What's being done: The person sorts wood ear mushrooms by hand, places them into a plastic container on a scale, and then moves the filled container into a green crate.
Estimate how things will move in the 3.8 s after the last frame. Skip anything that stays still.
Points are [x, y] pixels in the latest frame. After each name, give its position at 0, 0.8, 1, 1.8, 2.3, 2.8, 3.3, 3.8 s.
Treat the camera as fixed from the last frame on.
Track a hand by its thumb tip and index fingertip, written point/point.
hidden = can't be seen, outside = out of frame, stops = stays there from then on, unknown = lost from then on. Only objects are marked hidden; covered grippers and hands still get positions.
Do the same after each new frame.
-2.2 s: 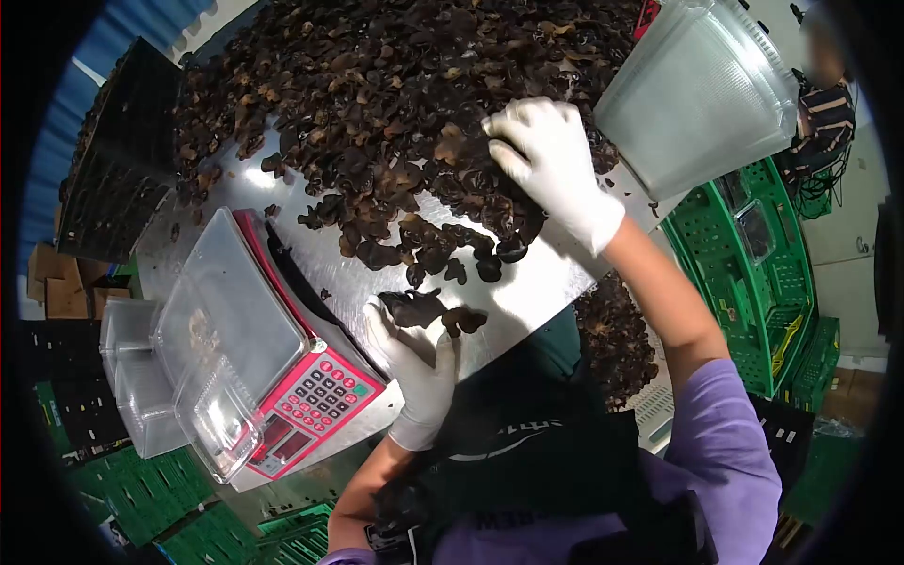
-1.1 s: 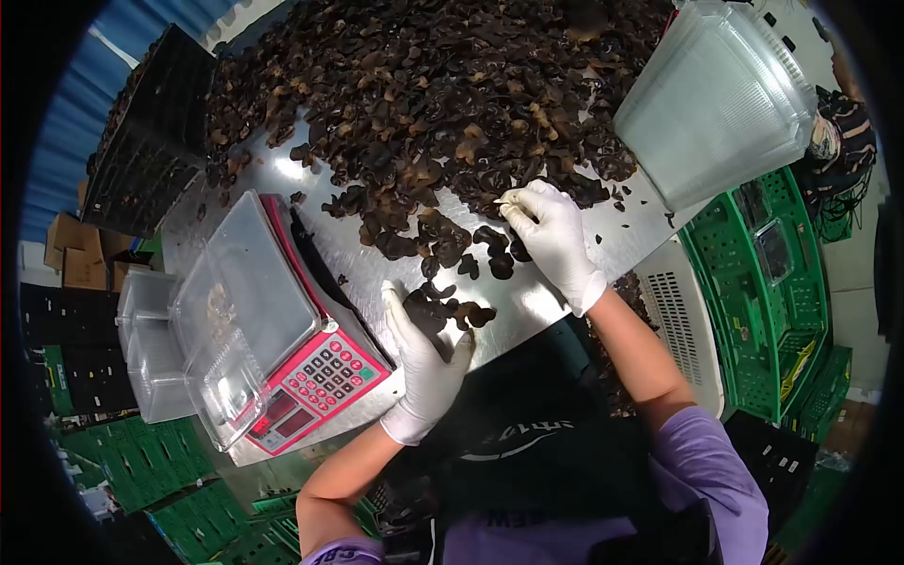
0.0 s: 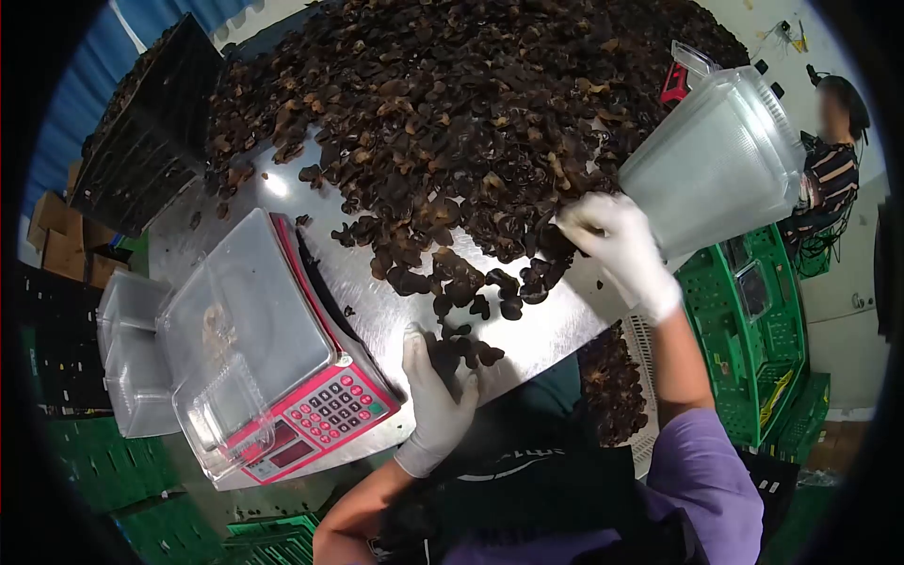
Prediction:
left hand: [467, 379]/[415, 334] [464, 375]/[417, 330] [463, 375]/[418, 330] [465, 378]/[403, 333] [457, 399]/[404, 348] [455, 332]/[431, 287] [443, 295]/[430, 268] [367, 191]/[369, 191]
right hand: [567, 239]/[569, 230] [471, 196]/[467, 163] [469, 191]/[473, 170] [643, 329]/[647, 301] [480, 303]/[479, 288] [481, 321]/[472, 302] [458, 234]/[446, 215] [556, 290]/[555, 263]

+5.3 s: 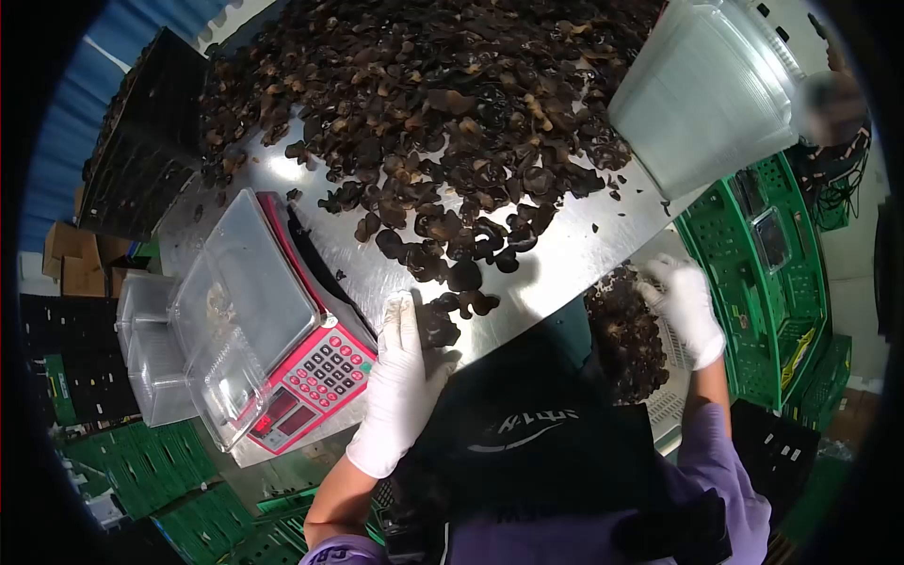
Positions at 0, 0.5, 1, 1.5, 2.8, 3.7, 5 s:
clear plastic clamshell container: [226, 379] [226, 379] [226, 379] [226, 379] [228, 308] [221, 332] [221, 332]
handful of wood ear mushrooms: [449, 308] [454, 285] [467, 263] [477, 259] [227, 350] stops
handful of wood ear mushrooms: hidden hidden hidden hidden hidden [402, 236] [400, 212]
left hand: [443, 362]/[404, 296] [445, 324]/[399, 249] [448, 319]/[423, 202] [483, 287]/[469, 241] [257, 354]/[209, 316] [392, 268]/[378, 239] [387, 236]/[367, 205]
right hand: [641, 287]/[641, 271] [539, 240]/[538, 219] [499, 307]/[501, 219] [487, 275]/[482, 239] [462, 271]/[440, 247] [410, 254]/[419, 235] [421, 213]/[401, 188]

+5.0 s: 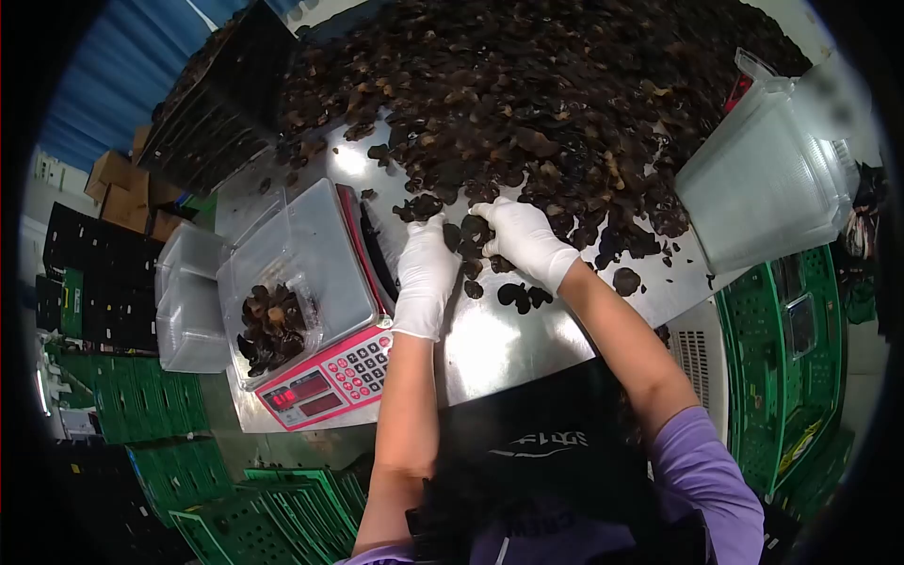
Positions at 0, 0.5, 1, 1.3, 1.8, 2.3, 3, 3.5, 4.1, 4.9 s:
handful of wood ear mushrooms: [470, 236] [446, 223] [252, 325] [253, 331] hidden hidden hidden hidden hidden hidden
small bunch of wood ear mushrooms: hidden hidden hidden hidden hidden [476, 205] [465, 248] [495, 242] [487, 298] [323, 325]
small bunch of wood ear mushrooms: hidden hidden hidden hidden [515, 298] [545, 302] [604, 241] [605, 262] [609, 277] [561, 304]
left hand: [453, 256]/[441, 223] [428, 244]/[416, 214] [255, 341]/[235, 314] [225, 350]/[211, 327] [477, 286]/[479, 255] [485, 233]/[477, 210] [475, 247]/[475, 223] [496, 246]/[487, 237] [485, 273]/[495, 262] [337, 321]/[320, 303]
right hand: [490, 242]/[476, 215] [456, 239]/[435, 211] [272, 327]/[251, 302] [321, 277]/[304, 253] [543, 297]/[545, 270] [544, 310]/[546, 287] [599, 231]/[596, 232] [592, 263]/[591, 246] [600, 287]/[601, 279] [560, 311]/[566, 297]

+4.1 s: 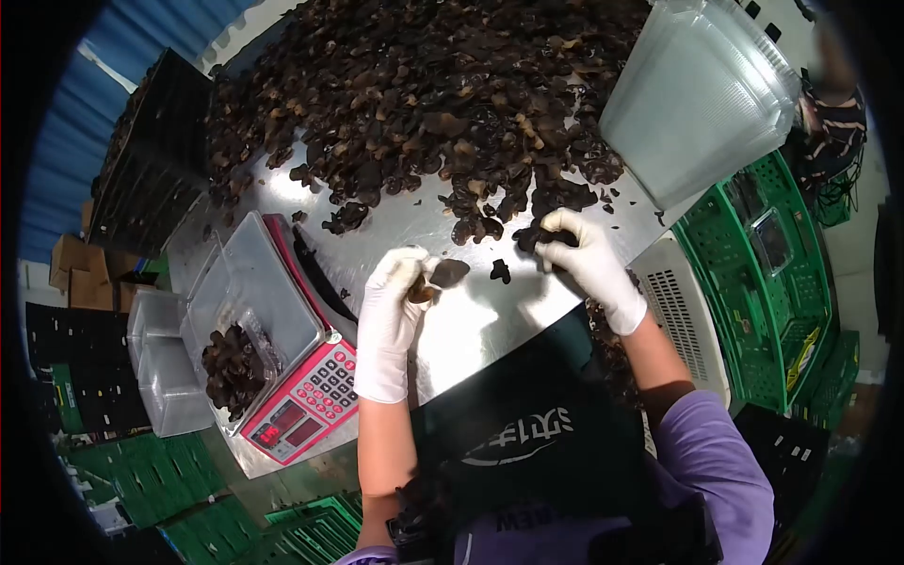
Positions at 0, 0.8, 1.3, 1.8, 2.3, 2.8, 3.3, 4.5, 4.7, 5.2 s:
small bunch of wood ear mushrooms: [421, 290] [267, 353] [217, 371] hidden hidden hidden hidden hidden hidden hidden
small bunch of wood ear mushrooms: [542, 239] [502, 278] [223, 335] hidden hidden hidden hidden hidden hidden hidden
left hand: [412, 265]/[421, 252] [280, 346]/[257, 333] [235, 383]/[194, 356] [234, 409]/[174, 378] [191, 428]/[172, 412] [434, 380]/[429, 351] [421, 260]/[410, 239] [186, 389]/[166, 383] [189, 361]/[184, 351] [177, 341]/[182, 334]
right hand: [537, 250]/[536, 242] [505, 284]/[507, 269] [236, 349]/[220, 325] [226, 367]/[191, 343] [310, 275]/[296, 260] [493, 327]/[483, 290] [502, 245]/[491, 225] [204, 343]/[176, 316] [266, 333]/[257, 303] [270, 355]/[255, 313]

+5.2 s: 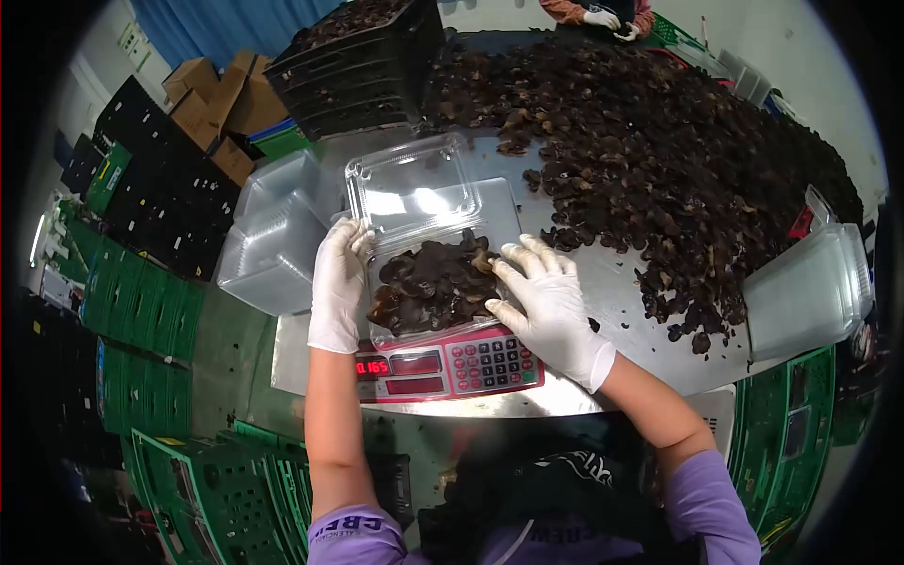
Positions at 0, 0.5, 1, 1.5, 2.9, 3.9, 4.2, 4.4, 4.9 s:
clear plastic clamshell container: [427, 260] [428, 281] [436, 286] [381, 309] hidden hidden hidden hidden hidden
clear plastic clamshell container: hidden hidden hidden hidden hidden [266, 212] [424, 248] [454, 260] [454, 260]
left hand: [347, 224]/[354, 222] [325, 285]/[349, 282] [376, 335]/[379, 308] [334, 399]/[317, 354] [141, 393]/[131, 377] [248, 257]/[239, 245] [407, 329]/[414, 290] [501, 354]/[498, 293] [640, 336]/[613, 289]
right hand: [492, 305]/[499, 262] [519, 311]/[503, 279] [512, 302]/[506, 294] [487, 342]/[481, 302] [500, 382]/[489, 383] [609, 346]/[611, 344] [689, 442]/[693, 439] [701, 442]/[701, 443] [737, 408]/[730, 404]

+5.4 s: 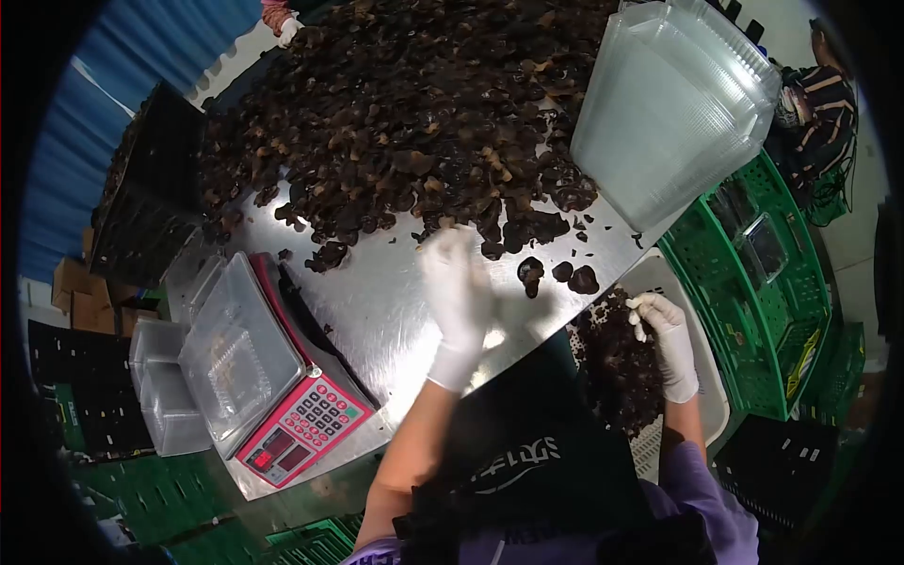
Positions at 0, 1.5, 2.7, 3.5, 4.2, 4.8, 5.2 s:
left hand: [483, 265]/[481, 240] [379, 204]/[350, 197] [394, 198]/[355, 186] [403, 144]/[390, 140] [418, 300]/[405, 269] [393, 300]/[385, 289] [408, 343]/[390, 322]
right hand: [641, 307]/[629, 305] [506, 290]/[514, 258] [532, 275]/[547, 240] [537, 253]/[544, 224] [469, 246]/[473, 216] [431, 265]/[412, 243] [411, 240]/[412, 235]

